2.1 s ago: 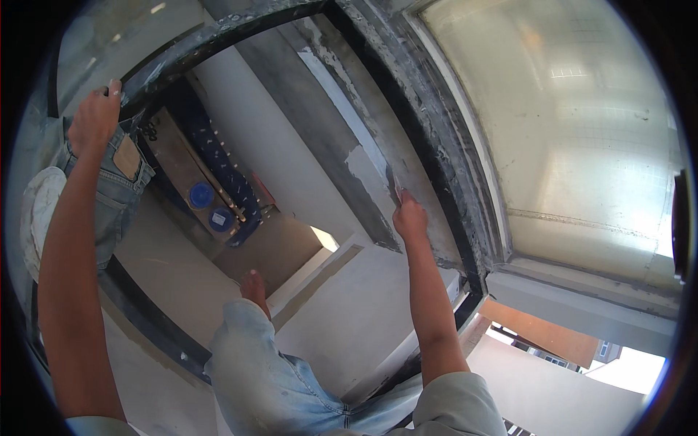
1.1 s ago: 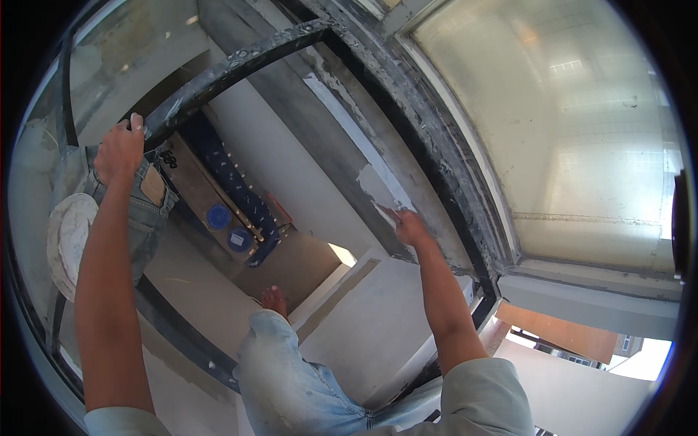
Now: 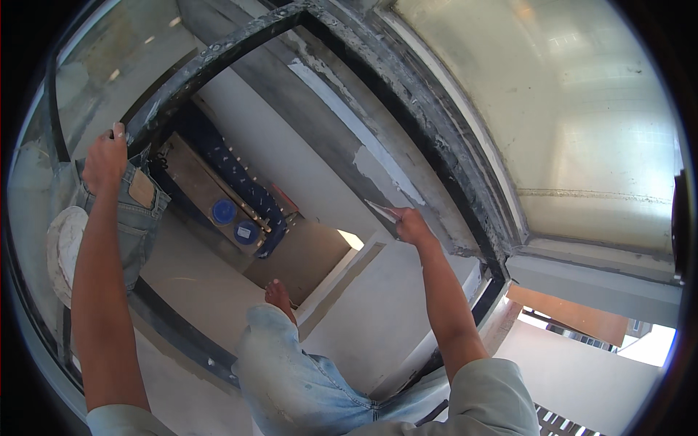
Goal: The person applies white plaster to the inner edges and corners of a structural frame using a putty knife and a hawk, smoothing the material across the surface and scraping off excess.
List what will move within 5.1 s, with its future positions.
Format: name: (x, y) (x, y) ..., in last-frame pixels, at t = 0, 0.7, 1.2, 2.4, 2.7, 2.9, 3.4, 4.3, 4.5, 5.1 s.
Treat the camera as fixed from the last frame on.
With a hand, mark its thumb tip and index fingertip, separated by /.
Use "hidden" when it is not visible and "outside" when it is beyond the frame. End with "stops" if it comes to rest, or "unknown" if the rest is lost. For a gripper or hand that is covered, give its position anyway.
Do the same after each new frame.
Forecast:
red plastic plaster spreader: (382, 210) (388, 205) (333, 189) (431, 217) (414, 236) (431, 215) (429, 271) (459, 313) (449, 314) (415, 317)
left hand: (118, 123)/(107, 132) (111, 128)/(104, 136) (119, 127)/(111, 134) (115, 127)/(106, 134) (113, 124)/(104, 132) (115, 127)/(106, 136) (116, 126)/(107, 133) (393, 313)/(385, 271) (447, 327)/(430, 300) (414, 325)/(410, 309)
right hand: (401, 222)/(388, 207) (380, 201)/(387, 204) (335, 203)/(337, 188) (436, 239)/(434, 223) (430, 253)/(418, 235) (440, 233)/(433, 217) (431, 281)/(432, 269) (457, 330)/(455, 318) (455, 335)/(447, 323) (486, 307)/(480, 300)

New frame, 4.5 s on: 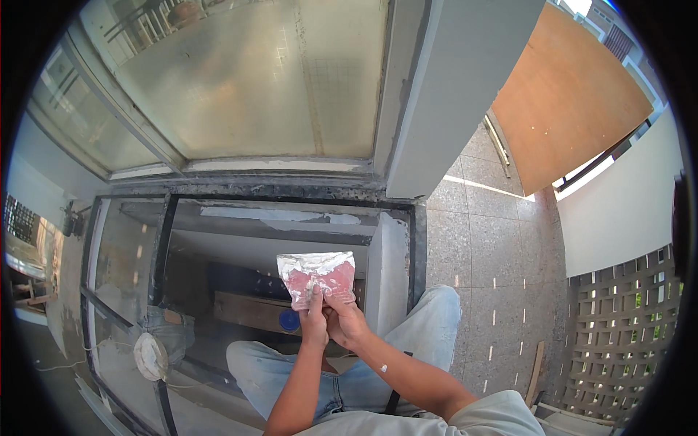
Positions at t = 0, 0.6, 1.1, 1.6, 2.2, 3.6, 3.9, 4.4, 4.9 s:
red plastic plaster spreader: (317, 279) (313, 296) (215, 350) (175, 358) (166, 357) (256, 320) (273, 324) (286, 322) (313, 323)
metal putty knife with handle: (159, 366) (159, 366) (159, 366) hidden hidden (342, 307) (333, 304) (338, 302) (345, 304)
left hand: (314, 289)/(312, 279) (312, 302)/(310, 293) (206, 363)/(207, 350) (159, 374)/(165, 361) (153, 374)/(157, 365) (255, 336)/(249, 316) (277, 337)/(272, 316) (290, 338)/(281, 314) (313, 334)/(310, 316)
right hand: (329, 291)/(321, 286) (391, 246)/(388, 244) (261, 339)/(259, 337) (353, 293)/(350, 292) (372, 318)/(369, 316) (361, 336)/(356, 336) (351, 341)/(349, 334) (357, 339)/(353, 328) (370, 344)/(368, 344)

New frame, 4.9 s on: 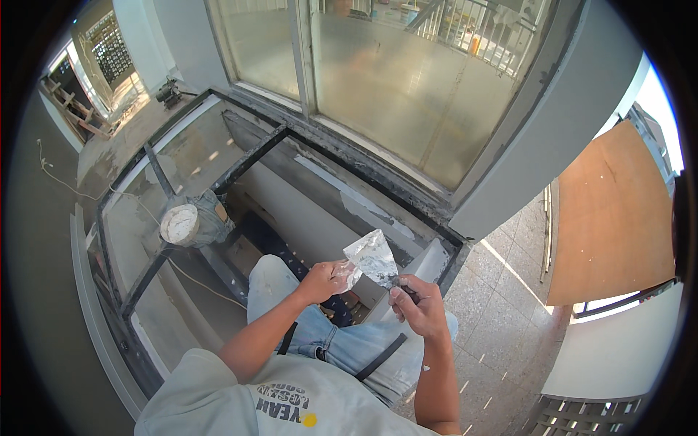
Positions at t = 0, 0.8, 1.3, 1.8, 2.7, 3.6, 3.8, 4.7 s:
red plastic plaster spreader: (348, 272) (365, 271) (437, 259) (483, 284) (487, 269) stops
metal putty knife with handle: (383, 269) (335, 247) (346, 274) (362, 282) (414, 240) (411, 235) (415, 236) (406, 252)
left hand: (343, 280)/(348, 267) (340, 256)/(359, 248) (353, 271)/(352, 260) (365, 295)/(370, 283) (412, 268)/(421, 255) (411, 262)/(417, 252) (414, 264)/(422, 252) (401, 273)/(411, 265)
right hand: (393, 293)/(389, 296) (377, 303)/(367, 285) (429, 280)/(417, 270) (480, 281)/(470, 284) (476, 274)/(469, 279) stops

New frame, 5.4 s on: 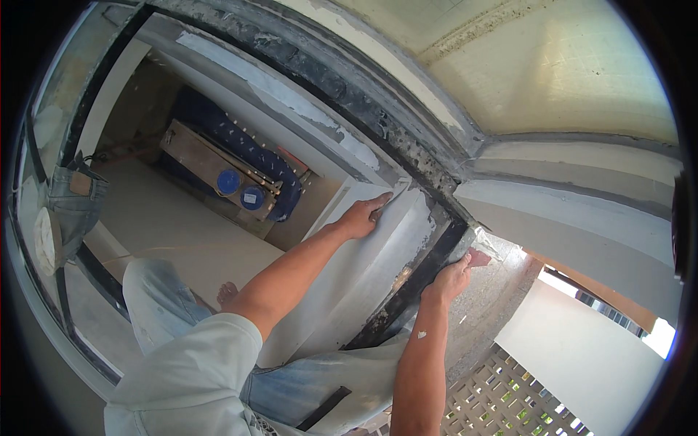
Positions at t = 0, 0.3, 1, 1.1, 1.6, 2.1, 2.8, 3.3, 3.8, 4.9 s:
metal putty knife with handle: (393, 196) (356, 229) (393, 194) (391, 193) (378, 186) (392, 192) (393, 190) (379, 216) (397, 187) (392, 186)
left hand: (374, 213)/(390, 192) (341, 239)/(360, 221) (374, 209)/(394, 188) (368, 214)/(389, 194) (362, 204)/(379, 184) (369, 211)/(389, 190) (373, 209)/(390, 187) (356, 231)/(382, 214) (376, 206)/(396, 184) (372, 203)/(391, 183)

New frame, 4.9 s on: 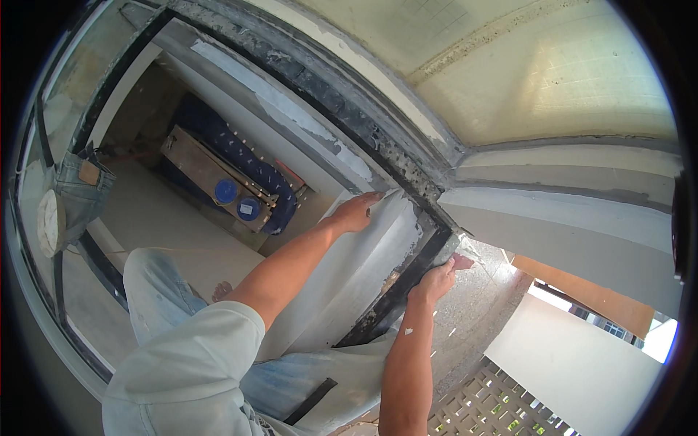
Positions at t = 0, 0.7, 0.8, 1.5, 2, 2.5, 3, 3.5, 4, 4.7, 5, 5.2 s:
metal putty knife with handle: (383, 197) (367, 200) (372, 197) (349, 230) (364, 203) (375, 202) (391, 202) (360, 224) (387, 199) (371, 204) (383, 200) (382, 202)
left hand: (363, 212)/(382, 194) (345, 219)/(367, 200) (352, 212)/(373, 193) (331, 238)/(353, 227) (364, 211)/(364, 195) (371, 214)/(377, 196) (373, 220)/(392, 197) (342, 244)/(361, 222) (368, 216)/(386, 195) (355, 222)/(371, 200) (365, 215)/(383, 196) (361, 219)/(381, 199)

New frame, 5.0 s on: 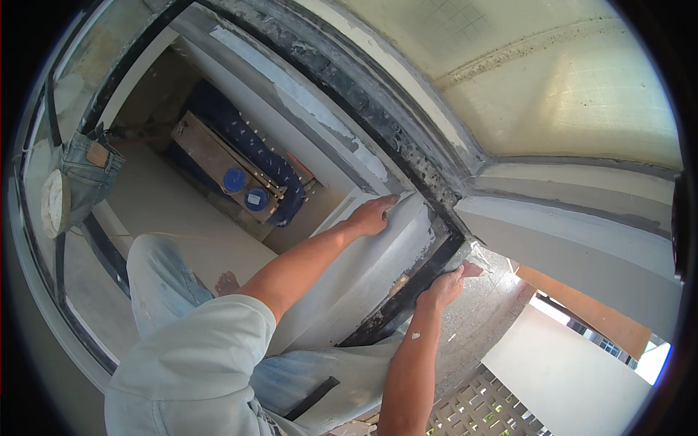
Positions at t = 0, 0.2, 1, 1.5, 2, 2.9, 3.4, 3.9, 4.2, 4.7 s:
metal putty knife with handle: (397, 202) (396, 204) (400, 199) (351, 255) (405, 202) (387, 200) (373, 228) (387, 204) (398, 205) (360, 231)
left hand: (378, 216)/(397, 197) (374, 219)/(395, 201) (381, 216)/(401, 197) (330, 265)/(354, 246) (384, 218)/(405, 198) (369, 216)/(387, 196) (351, 244)/(373, 226) (368, 221)/(387, 201) (377, 223)/(398, 202) (340, 249)/(361, 228)

